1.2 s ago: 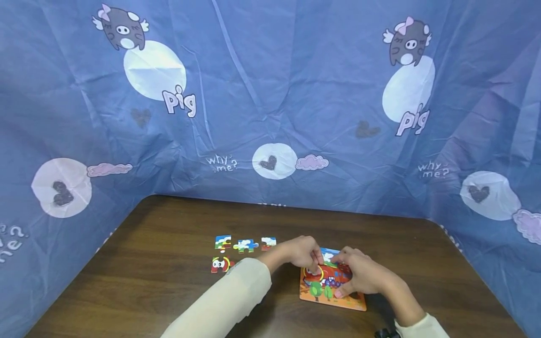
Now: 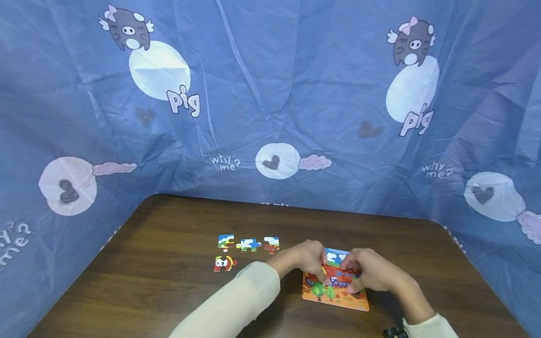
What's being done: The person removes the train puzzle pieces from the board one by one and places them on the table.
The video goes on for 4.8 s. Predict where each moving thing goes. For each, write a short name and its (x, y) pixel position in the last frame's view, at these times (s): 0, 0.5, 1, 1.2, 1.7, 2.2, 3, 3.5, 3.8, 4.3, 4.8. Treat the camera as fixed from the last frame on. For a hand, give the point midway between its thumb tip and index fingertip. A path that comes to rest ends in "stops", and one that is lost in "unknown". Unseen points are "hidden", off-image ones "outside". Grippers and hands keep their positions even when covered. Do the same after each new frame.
red puzzle piece with train body and blue wheel: (333, 276) (334, 276) (334, 275) (334, 272) (335, 270) (318, 264) (273, 263) (256, 263) (250, 264) (246, 266) (246, 268)
left hand: (321, 269) (321, 269) (321, 268) (322, 267) (324, 260) (307, 254) (267, 251) (251, 250) (244, 252) (240, 254) (247, 252)

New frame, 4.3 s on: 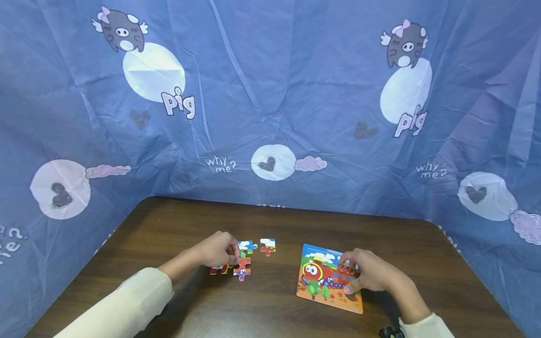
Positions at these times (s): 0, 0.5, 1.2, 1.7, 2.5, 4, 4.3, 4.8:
red puzzle piece with train carriage and green edge: hidden hidden (346, 278) (346, 278) (347, 277) (337, 278) (325, 273) (294, 266)
left hand: (236, 256) (243, 254) (300, 262) (324, 271) (327, 272) (316, 267) (305, 265) (281, 261)

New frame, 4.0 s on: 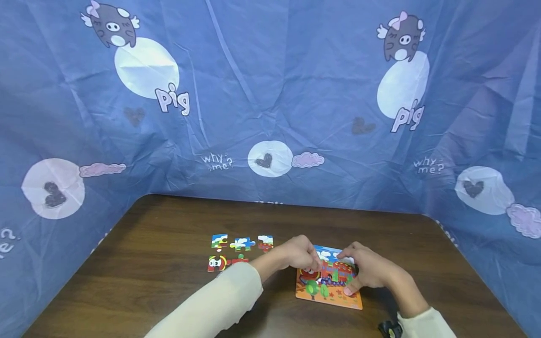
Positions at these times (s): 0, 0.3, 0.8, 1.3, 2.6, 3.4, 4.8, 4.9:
red puzzle piece with train carriage and green edge: (335, 274) (323, 270) (292, 263) (269, 265) (266, 267) (263, 264) stops
left hand: (313, 264) (303, 262) (278, 258) (256, 260) (262, 259) (307, 279) stops
right hand: (334, 270) (334, 271) (334, 270) (334, 271) (334, 270) (334, 270) (321, 284) (321, 284)

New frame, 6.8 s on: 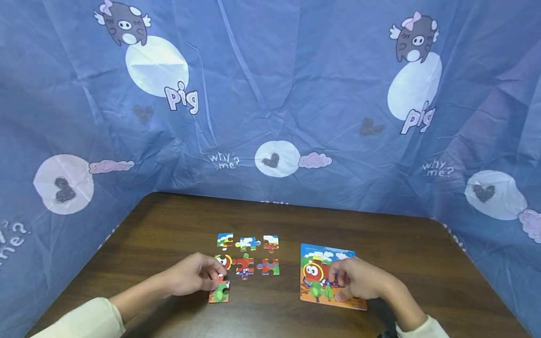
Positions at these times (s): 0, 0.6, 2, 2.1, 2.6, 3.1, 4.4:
left hand: (223, 276) (221, 275) (284, 272) (291, 272) (320, 282) (320, 283) (322, 279)

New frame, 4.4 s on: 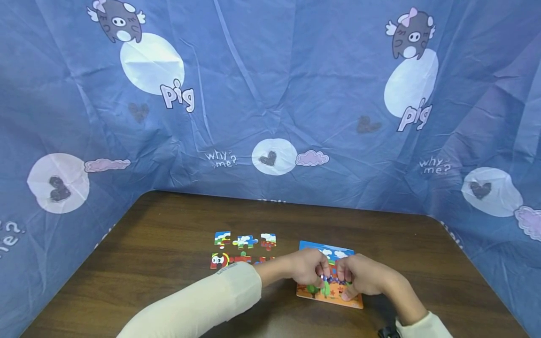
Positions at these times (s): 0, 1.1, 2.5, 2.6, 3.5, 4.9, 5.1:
orange edge puzzle piece with narrow green tree: (330, 289) (272, 280) (236, 290) (237, 290) (241, 291) hidden hidden
left hand: (319, 277) (264, 269) (231, 276) (232, 276) (235, 275) (331, 276) (335, 277)
right hand: (336, 284) (335, 284) (336, 284) (336, 284) (336, 284) (348, 269) (348, 269)

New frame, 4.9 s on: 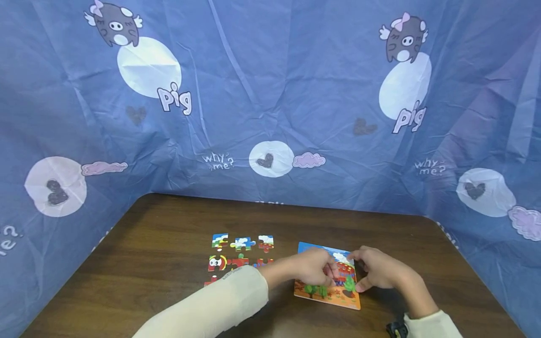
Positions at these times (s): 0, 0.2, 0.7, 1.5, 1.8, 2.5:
orange corner puzzle piece with green bush: (347, 295) (347, 295) (347, 295) (346, 292) (343, 290) (309, 294)
left hand: (328, 277) (332, 278) (335, 282) (335, 276) (335, 276) (305, 278)

